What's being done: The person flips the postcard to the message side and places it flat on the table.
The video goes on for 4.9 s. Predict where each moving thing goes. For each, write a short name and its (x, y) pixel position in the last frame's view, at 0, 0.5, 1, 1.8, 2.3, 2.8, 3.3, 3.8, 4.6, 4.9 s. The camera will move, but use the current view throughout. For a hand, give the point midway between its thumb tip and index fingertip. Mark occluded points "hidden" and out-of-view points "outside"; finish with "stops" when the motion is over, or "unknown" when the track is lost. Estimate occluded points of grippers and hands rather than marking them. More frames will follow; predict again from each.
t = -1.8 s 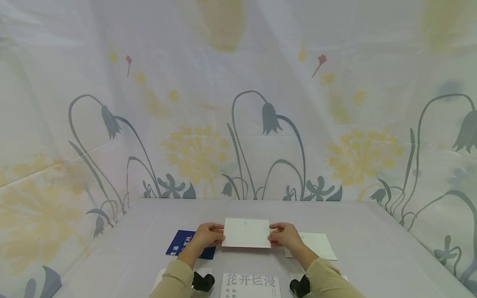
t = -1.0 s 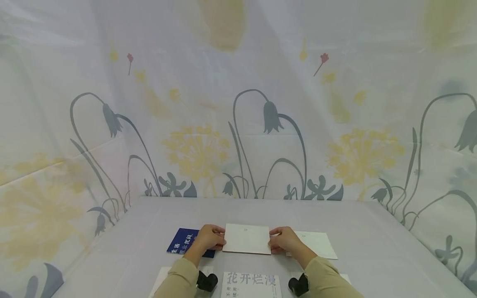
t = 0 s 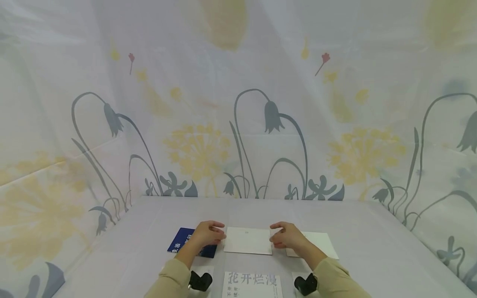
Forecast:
white postcard with large gray characters: (252, 288) (252, 288) (252, 288) (252, 288) (252, 288) (252, 288) (251, 285) (252, 281) (251, 265) (248, 257)
left hand: (227, 230) (226, 229) (227, 238) (227, 258) (228, 275) (231, 292) (231, 290) (232, 281) (227, 251) (225, 249)
right hand: (272, 234) (272, 234) (269, 241) (273, 263) (274, 279) (269, 290) (269, 289) (272, 283) (276, 256) (276, 256)

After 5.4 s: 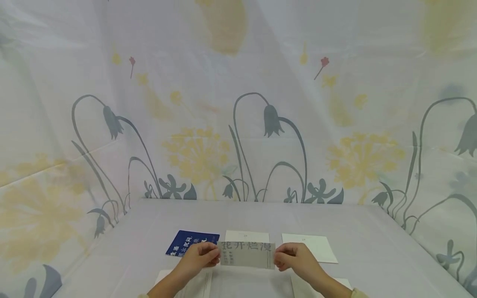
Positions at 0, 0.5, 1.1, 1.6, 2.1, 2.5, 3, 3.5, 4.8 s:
white postcard with large gray characters: (247, 255) (246, 256) (248, 258) (248, 266) (249, 278) (248, 284) (249, 287) (237, 281) (237, 281)
left hand: (223, 251) (223, 250) (223, 250) (222, 258) (223, 270) (223, 276) (222, 279) (221, 275) (193, 249)
right hand: (275, 254) (274, 253) (274, 253) (275, 258) (275, 271) (275, 277) (276, 282) (274, 277) (238, 258)

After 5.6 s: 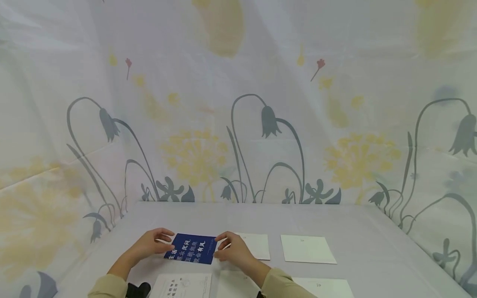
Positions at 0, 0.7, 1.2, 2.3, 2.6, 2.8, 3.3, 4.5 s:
blue postcard with white back: (192, 248) (191, 248) (191, 248) (190, 242) (189, 239) (188, 237) (190, 232) (190, 231)
left hand: (177, 240) (178, 246) (179, 249) (177, 245) (175, 241) (174, 237) (172, 230) (172, 229)
right hand: (217, 248) (209, 245) (210, 253) (214, 234) (214, 232) (213, 234) (215, 230) (215, 227)

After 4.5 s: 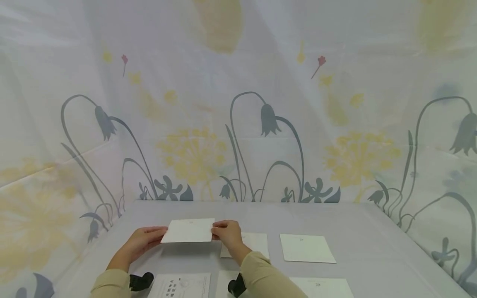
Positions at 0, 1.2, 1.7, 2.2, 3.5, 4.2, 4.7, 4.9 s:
blue postcard with white back: (189, 231) (187, 240) stops
white postcard with small dark characters: (180, 290) (180, 290) (180, 290) (180, 290) (180, 290) (179, 288) (178, 282) (178, 277)
left hand: (170, 229) (170, 237) (166, 237) (164, 237) (157, 290) (158, 293) (159, 284) (160, 278)
right hand: (214, 227) (212, 241) (211, 241) (206, 245) (197, 293) (199, 292) (201, 280) (203, 269)

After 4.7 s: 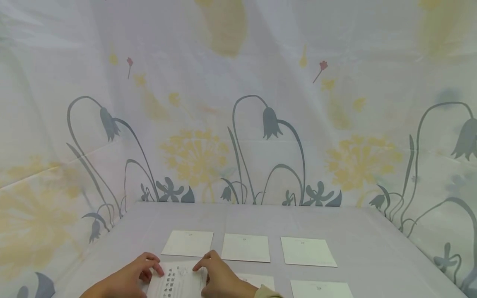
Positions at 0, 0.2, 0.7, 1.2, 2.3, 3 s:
white postcard with small dark characters: (178, 283) (178, 278) (179, 265) (178, 258) (175, 265) (175, 277)
left hand: (160, 285) (161, 279) (158, 262) (157, 254) (153, 262) (152, 272)
right hand: (202, 281) (203, 270) (207, 261) (207, 258) (206, 263) (207, 269)

